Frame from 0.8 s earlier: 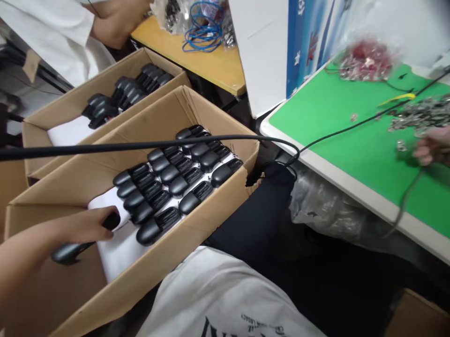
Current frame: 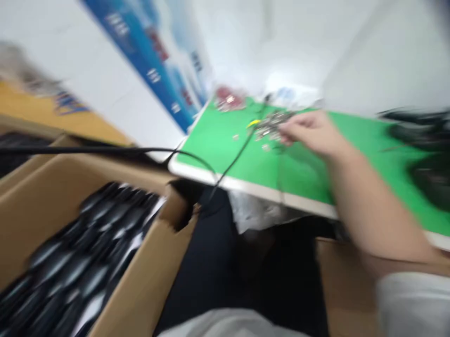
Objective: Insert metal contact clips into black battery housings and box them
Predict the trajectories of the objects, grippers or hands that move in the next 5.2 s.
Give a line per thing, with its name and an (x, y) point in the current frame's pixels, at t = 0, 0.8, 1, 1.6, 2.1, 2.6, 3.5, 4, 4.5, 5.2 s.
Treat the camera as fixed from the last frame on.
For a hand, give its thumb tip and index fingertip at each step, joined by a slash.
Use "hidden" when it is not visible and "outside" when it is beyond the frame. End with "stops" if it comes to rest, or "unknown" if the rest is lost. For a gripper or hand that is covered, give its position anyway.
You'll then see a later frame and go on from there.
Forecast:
black battery housing: (415, 134) (436, 129) (418, 130) (322, 136) (216, 128) (220, 137) (247, 156) (266, 159) (265, 161) (270, 162)
small metal contact clip: (236, 138) (236, 138) (236, 138) (236, 138) (236, 138) (232, 134) (257, 110) (261, 133) (260, 137) (265, 139)
right hand: (277, 126)/(282, 139) (380, 119)/(392, 120) unknown

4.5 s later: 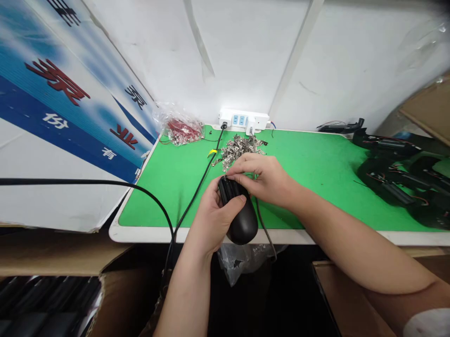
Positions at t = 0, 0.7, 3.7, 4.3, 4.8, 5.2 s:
black battery housing: (411, 179) (411, 179) (411, 179) (411, 179) (425, 186) (411, 173)
left hand: (248, 194)/(237, 178) (236, 176)/(236, 182) unknown
right hand: (235, 176)/(226, 180) (234, 182)/(230, 185) (242, 171)/(246, 181) (279, 152)/(281, 159) (395, 196)/(386, 184) (424, 172)/(423, 178)

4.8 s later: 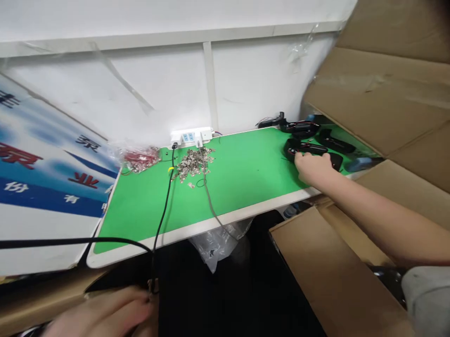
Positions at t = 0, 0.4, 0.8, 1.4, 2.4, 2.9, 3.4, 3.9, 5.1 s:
black battery housing: (320, 154) (303, 149) (225, 167) (147, 193) (169, 203) (169, 202) (169, 203) (170, 202) (144, 180)
small metal contact clip: (191, 185) (191, 185) (191, 185) (191, 185) (197, 185) (199, 181) (200, 178) (201, 175) (191, 175)
right hand: (304, 167)/(301, 159) (305, 148)/(307, 151) (232, 162)/(224, 163) (194, 186)/(184, 183) (197, 189)/(190, 185) (197, 189)/(198, 186) (193, 180)/(198, 181) (203, 176)/(204, 177) (193, 176)/(192, 178)

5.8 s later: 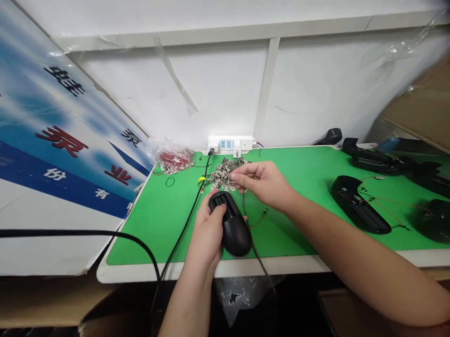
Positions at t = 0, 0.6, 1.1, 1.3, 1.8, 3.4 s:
black battery housing: (231, 224) (238, 230) (238, 231) (237, 229) (236, 229) (238, 235)
small metal contact clip: (231, 177) (225, 189) (221, 199) (222, 197) (220, 196) hidden
left hand: (231, 202)/(222, 190) (234, 207)/(234, 196) (234, 208)/(233, 197) (234, 208)/(232, 195) (234, 208)/(233, 196) (223, 199)/(235, 202)
right hand: (228, 178)/(229, 181) (224, 193)/(217, 191) (224, 198)/(224, 200) (225, 195)/(228, 195) (223, 193)/(226, 196) (232, 200)/(238, 208)

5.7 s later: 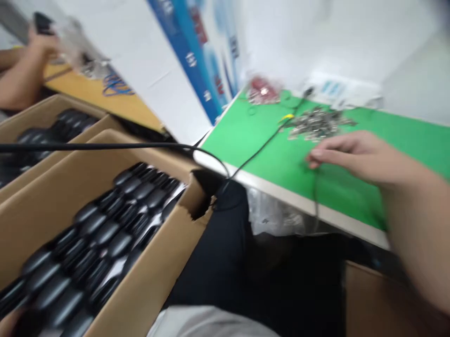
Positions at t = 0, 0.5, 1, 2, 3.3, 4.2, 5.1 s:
black battery housing: hidden outside (436, 199) (315, 174) (299, 158) (323, 166) (321, 168)
small metal contact clip: hidden hidden hidden hidden (359, 131) (389, 109) (332, 125)
right hand: (308, 155)/(308, 166) outside unknown

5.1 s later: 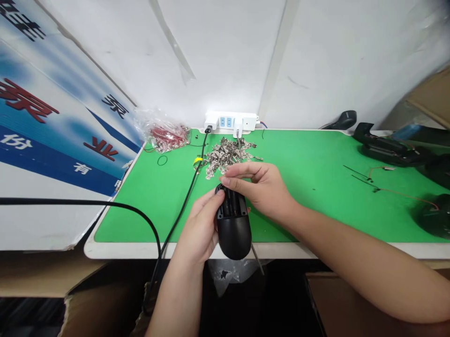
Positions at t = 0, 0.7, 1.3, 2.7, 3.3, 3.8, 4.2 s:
black battery housing: (233, 222) (232, 220) (233, 221) (238, 226) (233, 229) (233, 230) (233, 235)
small metal contact clip: (222, 179) (248, 157) (235, 183) (226, 190) hidden hidden hidden
left hand: (231, 191)/(236, 188) (228, 190)/(234, 189) (229, 189)/(234, 188) (233, 192)/(240, 191) (231, 188)/(241, 197) (232, 190)/(239, 198) (232, 194)/(241, 208)
right hand: (222, 182)/(223, 178) (248, 160)/(253, 157) (241, 182)/(233, 164) (236, 193)/(226, 197) (238, 183)/(237, 183) (235, 192)/(238, 199) (239, 196)/(242, 202)

